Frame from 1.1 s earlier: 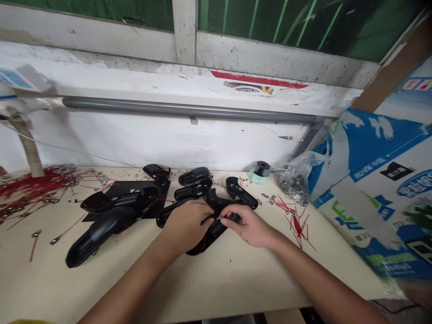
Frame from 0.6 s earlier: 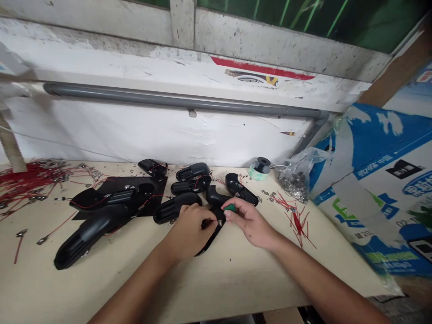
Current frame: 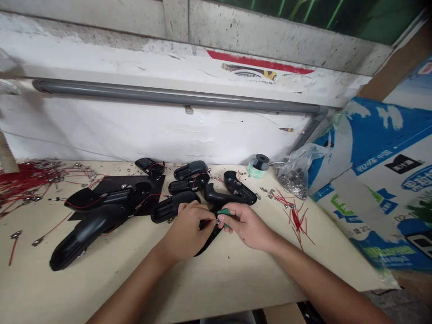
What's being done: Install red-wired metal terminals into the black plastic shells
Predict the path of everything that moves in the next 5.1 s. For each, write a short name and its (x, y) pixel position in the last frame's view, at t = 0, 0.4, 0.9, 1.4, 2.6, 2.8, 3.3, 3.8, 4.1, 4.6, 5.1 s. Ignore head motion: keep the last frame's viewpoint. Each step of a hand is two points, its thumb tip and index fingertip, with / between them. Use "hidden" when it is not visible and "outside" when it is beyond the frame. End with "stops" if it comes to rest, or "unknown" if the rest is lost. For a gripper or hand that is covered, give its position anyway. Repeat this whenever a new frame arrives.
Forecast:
black plastic shell: (210, 235) (210, 236) (211, 235) (212, 229) (225, 239) (224, 231) (226, 237) (227, 239) (227, 239) (231, 247) (228, 238)
red wire with metal terminal: hidden hidden hidden (205, 242) (229, 250) (226, 243) (229, 248) (230, 248) (229, 249) (234, 258) (221, 255)
small green tool: (224, 213) (225, 214) (225, 213) (234, 207) hidden hidden hidden hidden hidden hidden hidden
left hand: (216, 219)/(219, 231) (217, 219)/(218, 232) (215, 221)/(217, 234) (213, 214)/(214, 221) (214, 221)/(222, 217) (215, 219)/(224, 219) (221, 222)/(227, 228) (220, 223)/(225, 228) (220, 225)/(224, 227) (223, 232)/(228, 235) (219, 224)/(225, 229)
right hand: (218, 216)/(220, 223) (219, 216)/(222, 227) (217, 216)/(225, 228) (232, 216)/(226, 209) (230, 212)/(242, 219) (231, 207)/(244, 215) (231, 210)/(244, 218) (231, 211)/(242, 217) (230, 211)/(241, 218) (228, 217)/(238, 223) (231, 211)/(239, 215)

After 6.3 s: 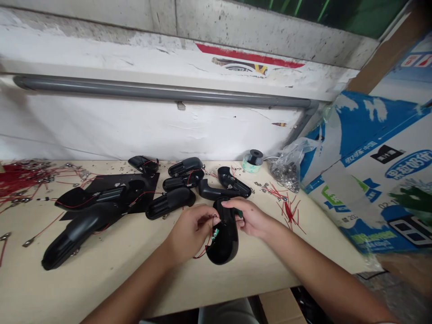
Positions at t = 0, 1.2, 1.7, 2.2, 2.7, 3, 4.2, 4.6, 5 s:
black plastic shell: (223, 234) (222, 233) (223, 237) (222, 233) (220, 231) (218, 231) (220, 235) (223, 219) (224, 214)
red wire with metal terminal: (205, 248) (210, 250) (205, 251) (213, 247) (213, 246) (209, 246) (211, 256) (228, 241) (215, 231)
left hand: (217, 218)/(220, 226) (215, 220)/(220, 225) (217, 223)/(221, 229) (215, 219)/(219, 224) (213, 219)/(218, 226) (208, 218)/(214, 229) (208, 229)/(218, 231) (212, 212)/(214, 217) (210, 222)/(215, 228)
right hand: (223, 206)/(231, 211) (222, 206)/(232, 211) (222, 208)/(229, 215) (222, 206)/(231, 211) (223, 205)/(232, 210) (221, 205)/(230, 210) (219, 208)/(228, 212) (229, 194)/(235, 202) (228, 194)/(236, 204)

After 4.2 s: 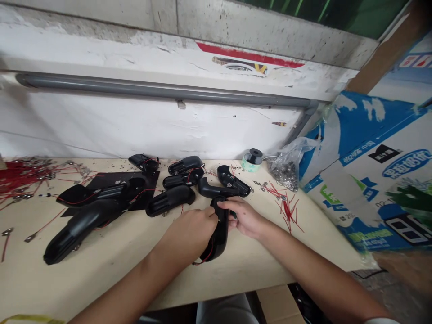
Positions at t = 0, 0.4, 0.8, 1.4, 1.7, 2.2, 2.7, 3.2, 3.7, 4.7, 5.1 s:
black plastic shell: (218, 231) (222, 216) (222, 211) (222, 210) (222, 209) (223, 208) (223, 208) (222, 208) stops
red wire with metal terminal: (209, 252) (226, 237) (213, 228) (209, 216) (210, 215) (214, 217) (214, 218) (217, 219) (217, 227) (208, 222) (209, 222)
left hand: (207, 226)/(217, 228) (211, 209)/(213, 214) (209, 219)/(213, 225) (209, 211)/(215, 209) (209, 207)/(215, 207) (210, 207)/(215, 212) (211, 209)/(215, 216) (212, 210)/(220, 207) (208, 201)/(210, 195) (209, 207)/(215, 208) (208, 209)/(214, 214)
right hand: (218, 205)/(227, 209) (228, 192)/(233, 199) (227, 192)/(234, 201) (229, 189)/(234, 200) (229, 189)/(235, 200) (228, 191)/(235, 202) (228, 191)/(235, 202) (231, 189)/(236, 198) (228, 191)/(233, 198) (228, 190)/(234, 201) (226, 192)/(233, 202)

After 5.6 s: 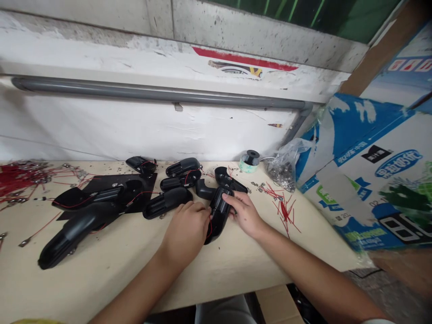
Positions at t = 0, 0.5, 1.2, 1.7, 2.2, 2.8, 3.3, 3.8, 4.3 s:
black plastic shell: (218, 215) (219, 218) (216, 210) (213, 208) (212, 211) (215, 216) (211, 211) stops
red wire with metal terminal: (210, 229) (221, 231) (221, 220) (217, 218) (216, 223) (220, 229) (214, 222) stops
small green tool: hidden (240, 206) hidden hidden (224, 195) (219, 214) (225, 203) stops
left hand: (208, 215)/(209, 223) (216, 207)/(219, 207) (216, 202)/(213, 207) (213, 204)/(212, 205) (212, 206)/(210, 202) (215, 208)/(210, 210) (210, 206)/(209, 202) (209, 204)/(214, 199) (214, 208)/(218, 204)
right hand: (222, 195)/(230, 206) (227, 191)/(231, 199) (215, 203)/(212, 198) (216, 199)/(214, 201) (225, 195)/(227, 200) (213, 210)/(218, 206) (223, 198)/(225, 195) (222, 197)/(221, 189) (215, 201)/(217, 199)

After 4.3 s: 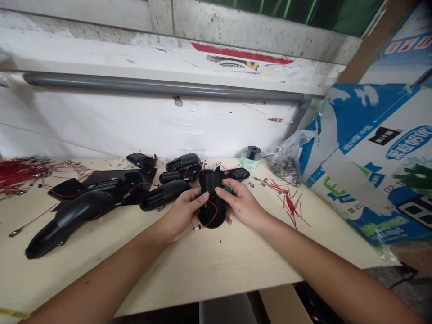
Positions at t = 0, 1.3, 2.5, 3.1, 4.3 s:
red wire with metal terminal: (216, 212) (218, 216) (211, 222) (211, 216) (217, 219)
left hand: (213, 195)/(218, 193) (212, 194)/(216, 195) (207, 200)/(210, 202) (208, 195)/(215, 195) (210, 203)/(211, 199)

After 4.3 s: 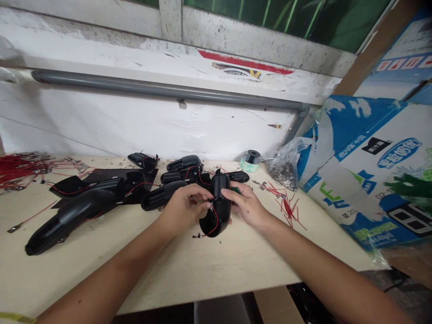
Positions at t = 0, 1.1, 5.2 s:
black plastic shell: (218, 206) (226, 207) (193, 232)
red wire with metal terminal: (217, 221) (231, 220) (196, 245)
left hand: (211, 204)/(212, 200) (218, 204)/(225, 200) (197, 208)/(197, 200)
right hand: (221, 190)/(219, 193) (227, 179)/(222, 191) unknown

